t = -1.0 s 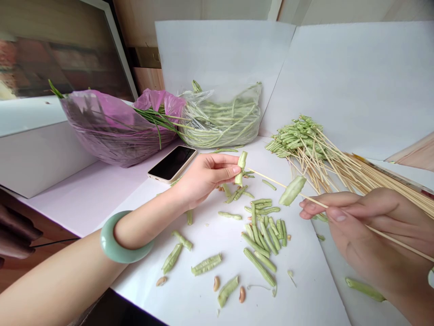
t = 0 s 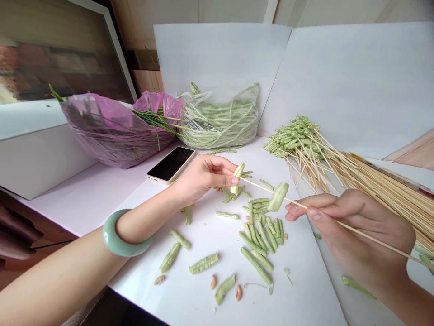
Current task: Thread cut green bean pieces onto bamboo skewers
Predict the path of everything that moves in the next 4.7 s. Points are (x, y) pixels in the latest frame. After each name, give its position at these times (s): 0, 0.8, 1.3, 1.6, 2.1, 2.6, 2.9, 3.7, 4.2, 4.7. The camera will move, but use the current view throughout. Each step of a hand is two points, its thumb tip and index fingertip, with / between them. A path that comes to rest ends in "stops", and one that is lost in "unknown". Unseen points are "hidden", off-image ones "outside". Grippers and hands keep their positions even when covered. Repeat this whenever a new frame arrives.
bamboo skewer: (324, 216) (322, 213) (314, 211) (314, 211) (321, 200) (328, 191) (319, 192) (318, 200) (317, 206) (314, 211)
wide green bean piece: (278, 197) (267, 199) (268, 197) (268, 199) (282, 189) (295, 179) (287, 183) (277, 187) (270, 193) (264, 197)
thick green bean piece: (237, 178) (247, 187) (255, 184) (257, 187) (273, 183) (286, 173) (278, 178) (268, 182) (263, 188) (258, 195)
short green bean piece: hidden hidden hidden hidden hidden (240, 189) (234, 171) (238, 177) (244, 186) (249, 189)
left hand: (244, 184)/(241, 175) (251, 195)/(250, 187) (256, 198)/(254, 176) (257, 199)/(254, 168) (251, 209)/(255, 186) (237, 193)/(238, 195) (242, 167)/(237, 172) (248, 176)/(242, 177) (253, 187)/(249, 184) (251, 195)/(252, 192)
right hand: (308, 211)/(328, 224) (294, 200)/(306, 215) (290, 199)/(297, 211) (292, 198)/(293, 207) (305, 189)/(310, 198) (312, 178)/(322, 187) (304, 184)/(318, 194) (298, 189)/(310, 200) (294, 195)/(306, 209) (287, 199)/(295, 210)

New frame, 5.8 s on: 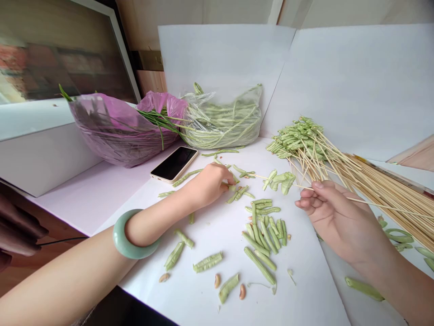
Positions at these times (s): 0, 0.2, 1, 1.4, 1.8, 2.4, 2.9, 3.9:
bamboo skewer: (325, 193) (324, 194) (323, 199) (321, 210) (324, 200) (328, 197) (324, 199) (323, 204)
wide green bean piece: (288, 184) (287, 184) (282, 186) (271, 198) (281, 188) (285, 186) (282, 188) (279, 191)
thick green bean piece: (280, 179) (279, 180) (274, 184) (263, 194) (273, 185) (277, 183) (274, 185) (272, 187)
short green bean piece: (270, 179) (269, 180) (264, 181) (257, 191) (265, 182) (269, 180) (266, 183) (264, 185)
short green bean piece: (231, 183) (240, 172) (242, 171) (249, 188) (259, 182) (263, 180) (260, 183) (257, 186)
green bean piece: hidden hidden hidden hidden hidden hidden (212, 170) (238, 179)
left hand: (226, 185)/(235, 188) (241, 175)/(240, 175) (250, 182)/(245, 176) (258, 197)/(254, 189) (247, 186)/(247, 174) unknown
right hand: (310, 185)/(321, 194) (309, 185)/(321, 196) (305, 191)/(317, 203) (295, 200)/(310, 213) (307, 190)/(319, 205) (310, 186)/(322, 200) (306, 189)/(320, 204) (305, 194)/(316, 207)

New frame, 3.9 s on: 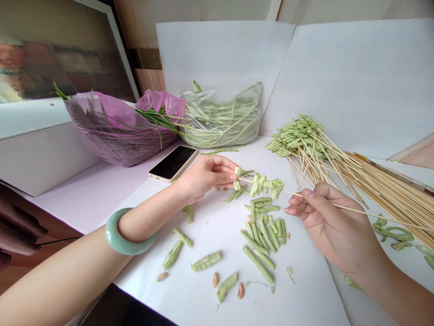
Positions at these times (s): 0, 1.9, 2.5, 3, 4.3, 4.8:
green bean piece: (237, 177) (249, 190) (255, 180) (254, 181) (252, 186) (248, 191)
thin green bean piece: hidden (207, 165) (236, 173) (235, 177) (236, 177) (237, 184)
left hand: (237, 179)/(239, 173) (200, 171)/(205, 169) (240, 186)/(240, 186) (244, 188)/(241, 184) (245, 188)/(232, 189) (247, 196)/(238, 196)

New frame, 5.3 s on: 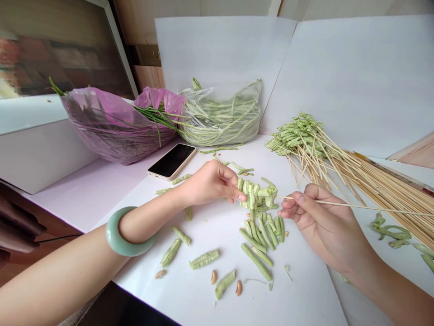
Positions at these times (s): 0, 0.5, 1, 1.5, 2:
bamboo skewer: (317, 202) (305, 200) (293, 168) (289, 171) (355, 131)
wide green bean piece: (271, 196) (268, 190) (251, 167) (242, 165) (325, 72)
thick green bean piece: (264, 193) (261, 189) (246, 165) (237, 163) hidden
thin green bean piece: (240, 188) (240, 180) (224, 162) (218, 157) hidden
left hand: (254, 202)/(236, 201) (263, 198)/(251, 194) (244, 166)/(240, 167) (242, 162)/(236, 162) (227, 144)/(222, 139)
right hand: (294, 195)/(307, 210) (289, 192)/(295, 202) (328, 167)/(332, 171) (316, 183)/(306, 179) (364, 145)/(358, 142)

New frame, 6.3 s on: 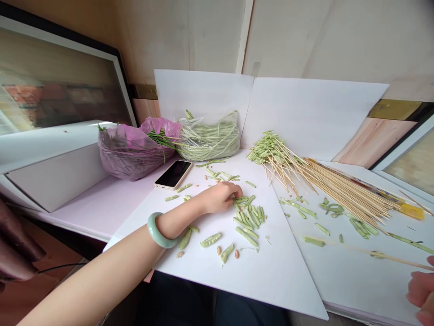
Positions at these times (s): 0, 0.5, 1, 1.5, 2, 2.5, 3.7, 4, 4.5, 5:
bamboo skewer: hidden hidden (319, 182) (311, 177) (283, 189) (271, 203) (275, 213) (283, 216) (280, 201) (274, 194)
stubby green bean piece: hidden hidden hidden hidden hidden (237, 185) (241, 194) (247, 203) (234, 188) (238, 193)
left hand: (229, 200)/(242, 201) (239, 203)/(246, 206) (229, 194)/(239, 195) (188, 177)/(192, 177) (192, 195)/(198, 197) (243, 187)/(238, 185) (244, 200)/(241, 193) (250, 213)/(246, 205) (240, 195)/(234, 191) (187, 186)/(189, 182)

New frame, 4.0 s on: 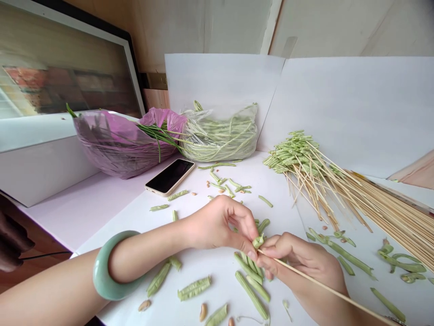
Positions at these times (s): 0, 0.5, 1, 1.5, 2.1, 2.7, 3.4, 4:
bamboo skewer: (322, 288) (321, 259) (307, 242) (312, 240) (314, 243) (321, 269) (316, 253) (309, 252)
stubby green bean piece: (258, 243) (239, 213) (244, 223) (251, 212) (250, 210) (244, 228) (251, 219) (251, 219)
small green bean piece: hidden hidden (185, 192) (219, 194) (223, 198) (238, 228) (244, 215) (244, 216)
slim green bean piece: hidden hidden (175, 220) (175, 220) (175, 220) (175, 220) (175, 220) (214, 195)
left hand: (261, 265)/(255, 245) (247, 227)/(238, 216) (181, 193)/(185, 189) (222, 191)/(222, 191) (235, 198)/(227, 195) (246, 228)/(242, 218) (185, 215)/(170, 216) (215, 195)/(216, 191)
right hand: (259, 259)/(271, 270) (280, 238)/(278, 244) (282, 233)/(279, 239) (294, 231)/(290, 238) (293, 231)/(289, 238) (282, 250)/(278, 258) (292, 240)/(286, 244) (292, 243)/(285, 244)

